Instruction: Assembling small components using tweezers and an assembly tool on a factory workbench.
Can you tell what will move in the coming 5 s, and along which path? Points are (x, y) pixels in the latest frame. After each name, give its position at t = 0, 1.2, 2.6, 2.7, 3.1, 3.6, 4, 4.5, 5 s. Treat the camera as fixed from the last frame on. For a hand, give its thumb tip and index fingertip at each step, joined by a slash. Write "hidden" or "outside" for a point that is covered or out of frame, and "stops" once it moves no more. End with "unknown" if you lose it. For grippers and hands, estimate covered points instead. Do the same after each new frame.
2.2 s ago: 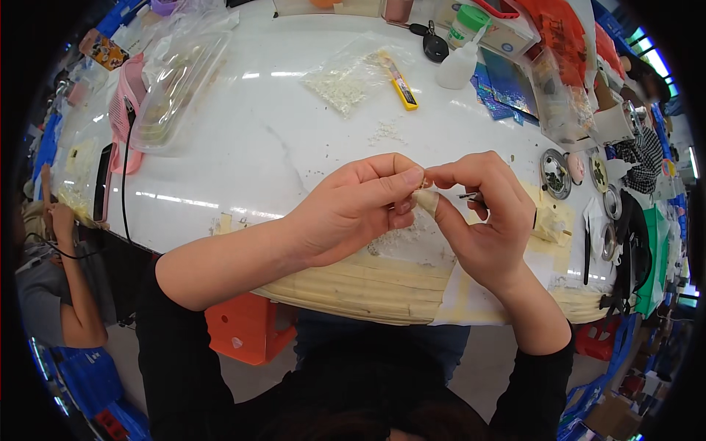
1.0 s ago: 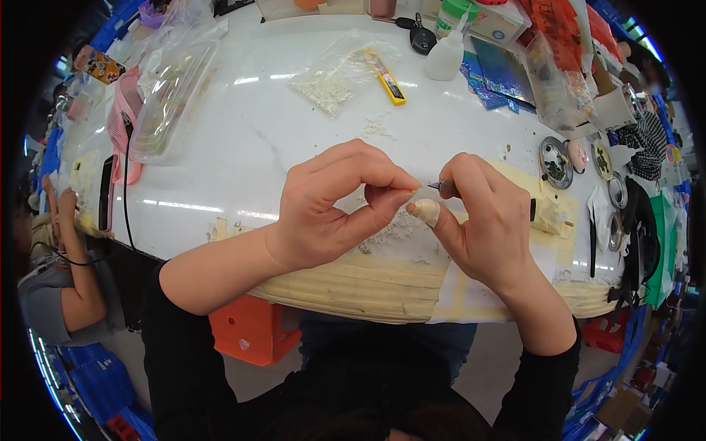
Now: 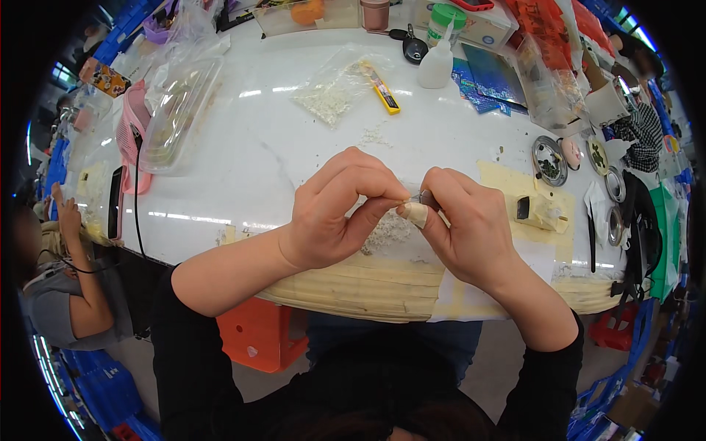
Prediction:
small metal blade tool: (427, 198) (429, 203) (465, 198) (468, 195) (469, 190) (467, 191) (475, 204) (479, 204) (477, 197)
tiny white plastic component: (409, 200) (408, 206) (414, 182) (414, 181) (413, 187) (414, 204) (412, 197) stops
left hand: (395, 199)/(400, 193) (399, 204)/(400, 196) (404, 194)/(407, 184) (402, 195)/(407, 180) (398, 199)/(412, 182) (402, 205)/(406, 201) (400, 196)/(408, 198) stops
right hand: (411, 207)/(431, 204) (405, 216)/(431, 206) (434, 197)/(429, 183) (431, 194)/(429, 183) (421, 196)/(423, 190) (418, 209)/(421, 197) (436, 204)/(418, 191) (439, 198)/(429, 189) (428, 205)/(430, 189)

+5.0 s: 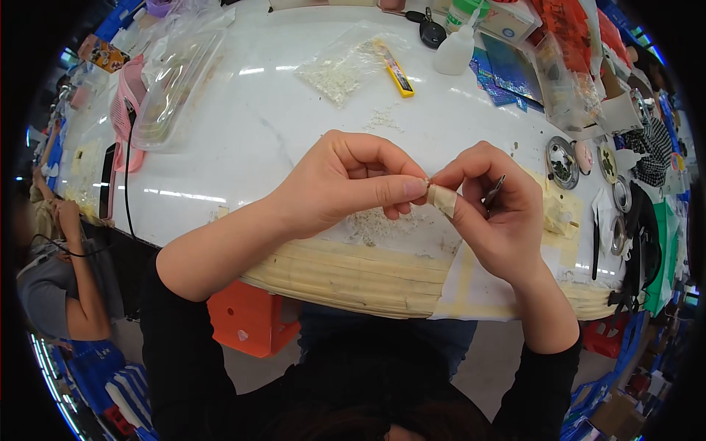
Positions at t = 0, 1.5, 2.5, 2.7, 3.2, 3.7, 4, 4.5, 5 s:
small metal blade tool: (493, 194) (443, 182) (443, 184) (443, 184) (443, 187) (444, 183) (443, 186) (467, 188) (466, 186)
tiny white plastic component: (427, 183) (422, 185) (422, 187) (422, 187) (422, 190) (422, 186) (422, 187) (423, 192) (421, 198)
left hand: (413, 189)/(417, 185) (402, 189)/(413, 180) (396, 186)/(413, 179) (396, 186)/(414, 182) (396, 186)/(411, 183) (398, 190)/(412, 183) (398, 192)/(411, 185) (411, 198)/(407, 195) (409, 206)/(404, 203)
right hand: (440, 198)/(444, 181) (430, 194)/(452, 187) (431, 195)/(455, 189) (429, 195)/(454, 190) (438, 195)/(458, 190) (432, 194)/(457, 189) (436, 195)/(456, 189) (441, 194)/(452, 200) (430, 194)/(434, 201)

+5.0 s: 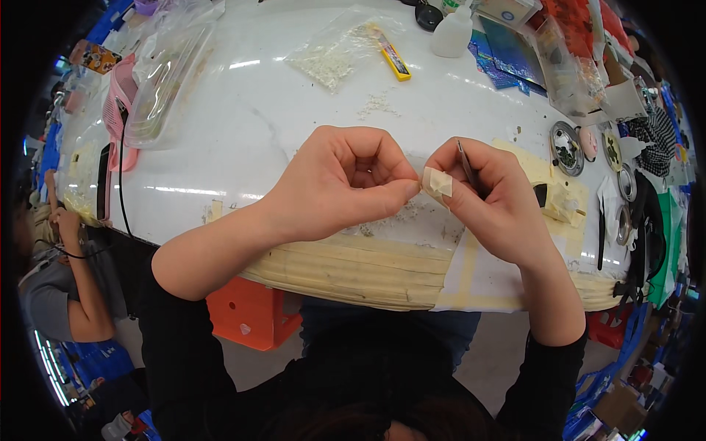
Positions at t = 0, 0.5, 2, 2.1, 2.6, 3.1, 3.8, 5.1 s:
small metal blade tool: (469, 171) (458, 167) (468, 167) (471, 168) (494, 153) (492, 148) (477, 189) (447, 170)
left hand: (408, 193)/(402, 190) (397, 191)/(392, 188) (409, 184)/(402, 185) (410, 183)/(402, 184) (369, 104)/(362, 103) (384, 156)/(384, 146) (414, 153)/(414, 168) (399, 174)/(418, 163)
right hand: (430, 180)/(434, 187) (431, 188)/(429, 189) (433, 182)/(429, 184) (432, 178)/(431, 182) (451, 153)/(451, 161) (455, 153)/(453, 158) (450, 178)/(436, 160) (426, 180)/(458, 172)

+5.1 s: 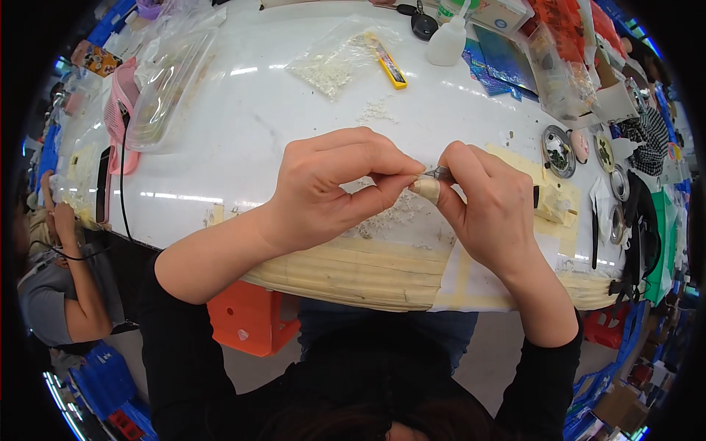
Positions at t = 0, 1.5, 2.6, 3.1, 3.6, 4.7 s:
small metal blade tool: (442, 174) (439, 173) (452, 194) (465, 178) (465, 188) (445, 168)
tiny white plastic component: (424, 172) hidden (413, 153) (421, 174) (416, 169) (424, 167)
right hand: (422, 185)/(452, 176) (429, 181)/(454, 175) (446, 182)/(418, 144) (450, 180)/(425, 161) (446, 184)/(426, 162) (416, 186)/(444, 167)

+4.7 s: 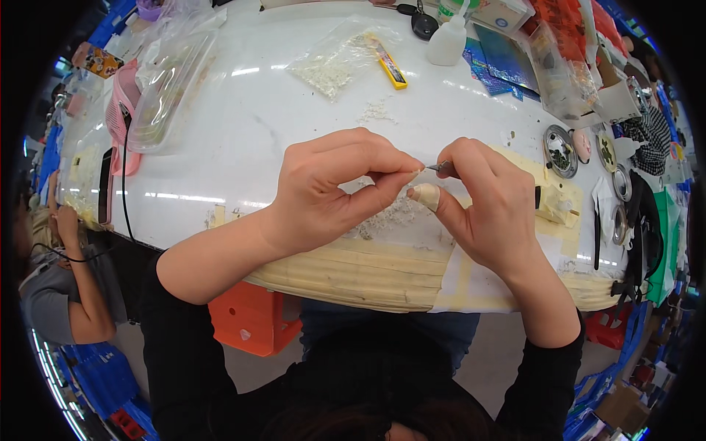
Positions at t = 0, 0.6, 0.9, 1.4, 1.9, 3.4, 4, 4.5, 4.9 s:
small metal blade tool: (445, 169) (440, 174) (439, 175) (440, 180) (439, 184) (465, 158) (459, 180) (462, 190) (474, 190)
tiny white plastic component: hidden hidden hidden hidden hidden (388, 176) (411, 164) (414, 169) (421, 170)
left hand: (396, 177)/(412, 165) (393, 177)/(415, 167) (391, 176)/(416, 166) (392, 180)/(416, 171) (393, 180)/(416, 174) (381, 177)/(376, 168) (404, 158)/(402, 171) (406, 161)/(409, 176) (406, 178)/(414, 176)
right hand: (415, 187)/(444, 167) (422, 185)/(451, 177) (419, 185)/(449, 177) (425, 187)/(446, 181) (430, 190)/(444, 186) (443, 166)/(469, 168) (434, 185)/(426, 164) (439, 189)/(429, 172) (449, 182)/(436, 167)

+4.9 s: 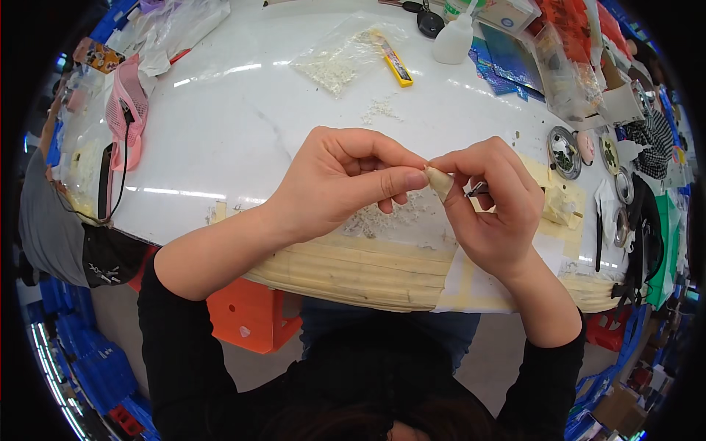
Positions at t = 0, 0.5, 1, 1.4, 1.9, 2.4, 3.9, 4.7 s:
small metal blade tool: (479, 190) (471, 181) (462, 184) (453, 181) (443, 174) stops
left hand: (411, 176)/(419, 174) (402, 175)/(412, 162) (398, 181)/(411, 169) (396, 183)/(411, 170) (397, 178)/(412, 170) (395, 179)/(414, 168) (407, 175)/(405, 178) (397, 186)/(412, 175)
right hand: (454, 182)/(442, 166) (448, 180)/(436, 160) (438, 189)/(437, 171) (432, 192)/(437, 170) (418, 185)/(451, 177) (422, 186)/(448, 179) (429, 182)/(453, 180) (432, 185)/(450, 179)

